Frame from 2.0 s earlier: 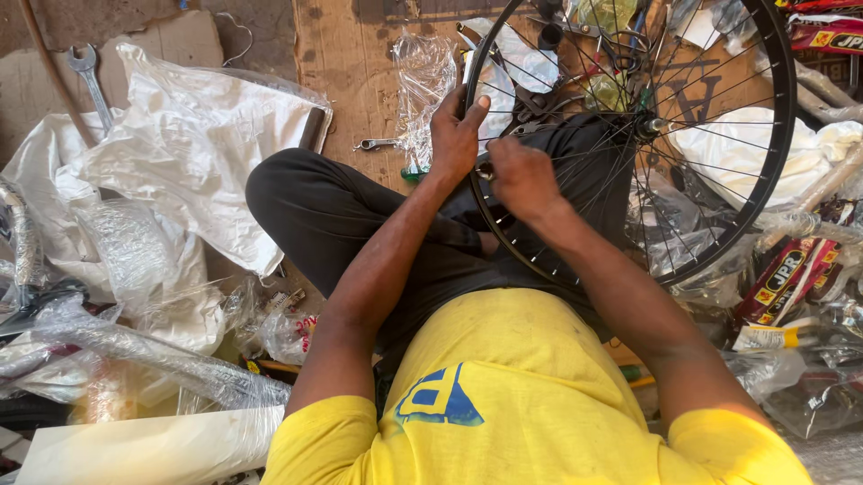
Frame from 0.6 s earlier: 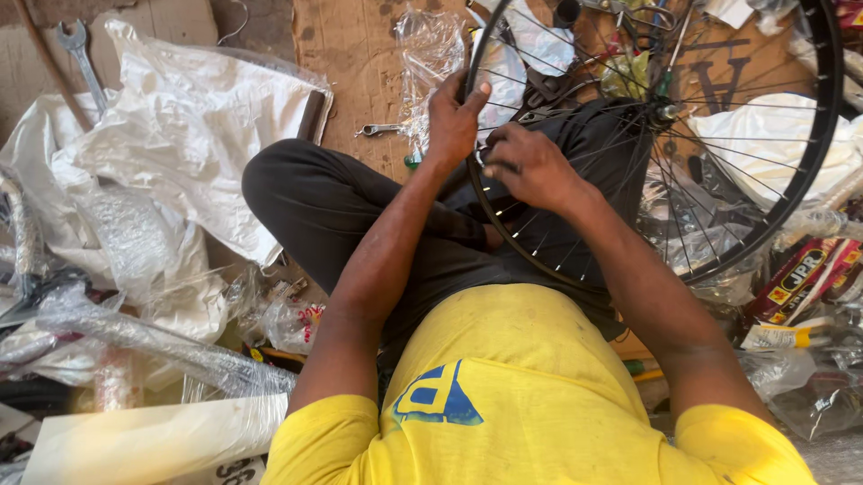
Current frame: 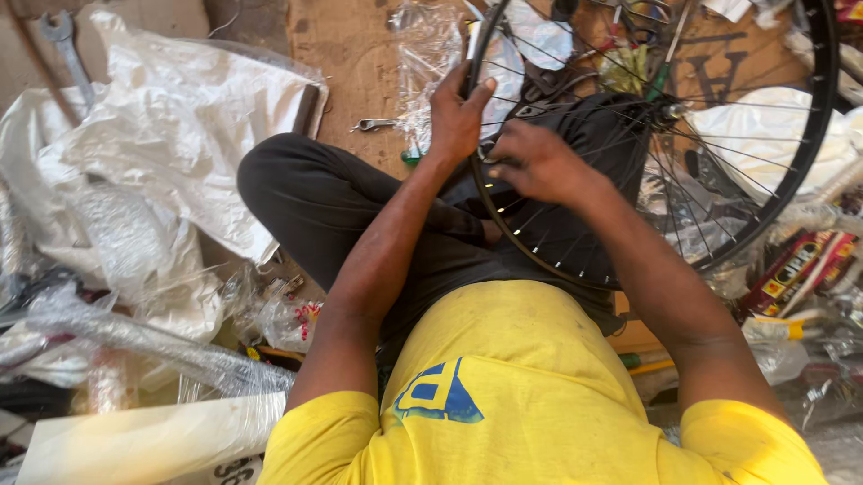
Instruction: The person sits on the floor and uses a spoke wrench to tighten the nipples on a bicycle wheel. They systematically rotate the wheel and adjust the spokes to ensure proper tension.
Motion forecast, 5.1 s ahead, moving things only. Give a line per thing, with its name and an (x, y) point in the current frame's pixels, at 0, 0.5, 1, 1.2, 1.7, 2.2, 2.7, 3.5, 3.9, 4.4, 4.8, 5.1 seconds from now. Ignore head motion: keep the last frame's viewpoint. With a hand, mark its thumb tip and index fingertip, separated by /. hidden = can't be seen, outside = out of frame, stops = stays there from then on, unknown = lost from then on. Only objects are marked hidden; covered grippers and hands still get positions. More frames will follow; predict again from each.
round metal spoke wrench: (487, 152) (494, 159) (489, 155) (485, 162) (496, 169) (486, 151) (491, 152) (486, 158) (498, 181) (499, 157) (496, 152) (487, 166)
right hand: (494, 178)/(493, 155) (493, 177)/(492, 152) (494, 178)/(494, 160) (493, 180)/(493, 160) (498, 189)/(495, 161) (493, 158)/(488, 145) (500, 162)/(498, 154) (495, 169)/(496, 147) (494, 179)/(489, 170) (508, 166)/(502, 151) (500, 162)/(495, 147) (486, 160)/(490, 153)

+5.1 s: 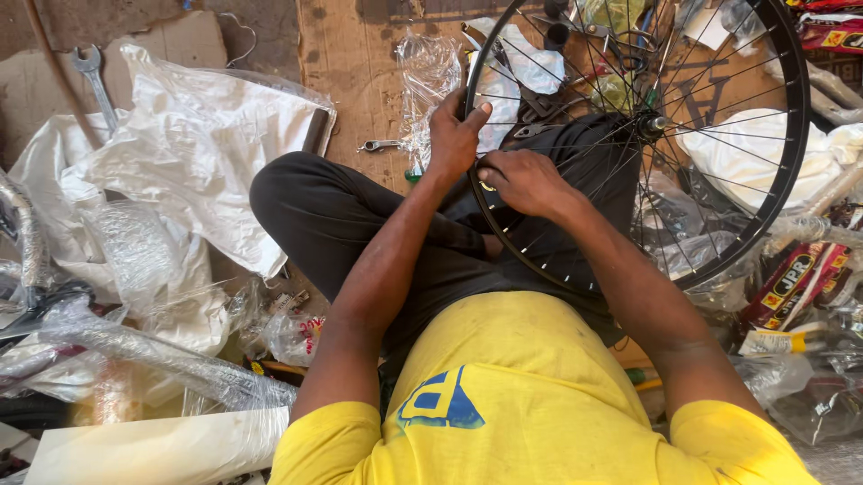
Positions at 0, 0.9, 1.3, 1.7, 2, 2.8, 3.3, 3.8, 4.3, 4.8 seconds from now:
round metal spoke wrench: (487, 181) (492, 167) (486, 179) (491, 181) (486, 177) (492, 184) (491, 181) (490, 184) (506, 181) (501, 158)
right hand: (485, 175)/(489, 168) (501, 169)/(493, 156) (494, 197)/(489, 180) (493, 196)/(487, 171) (490, 192)/(490, 177) (492, 189)/(498, 171) (493, 179)/(487, 167) (492, 201)/(494, 191) (507, 189)/(497, 174) (510, 173)/(505, 159)

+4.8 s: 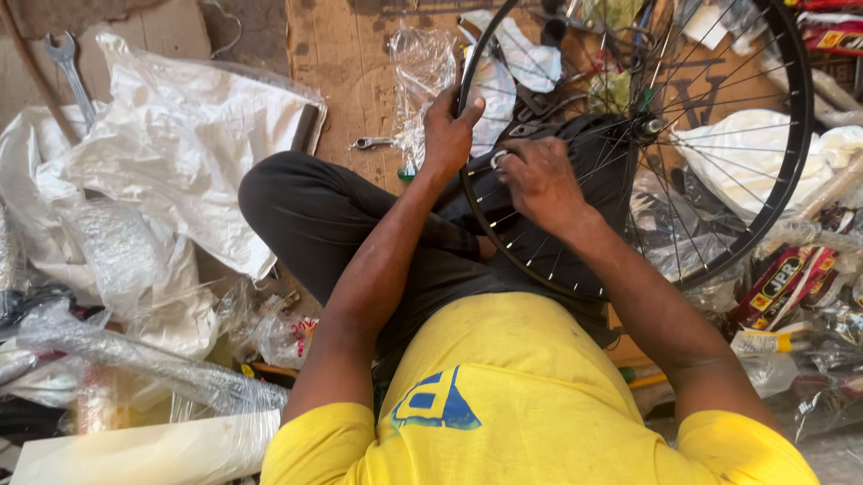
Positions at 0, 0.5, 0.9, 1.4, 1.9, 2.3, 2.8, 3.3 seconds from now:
round metal spoke wrench: (500, 162) (485, 176) (489, 182) (482, 164) (484, 179) (489, 199) (496, 202) (500, 177)
right hand: (509, 176)/(504, 163) (492, 182)/(487, 168) (494, 185)/(490, 174) (491, 176)/(489, 171) (492, 194)/(491, 172) (493, 196)/(487, 185) (500, 199)/(490, 187) (509, 183)/(505, 167)

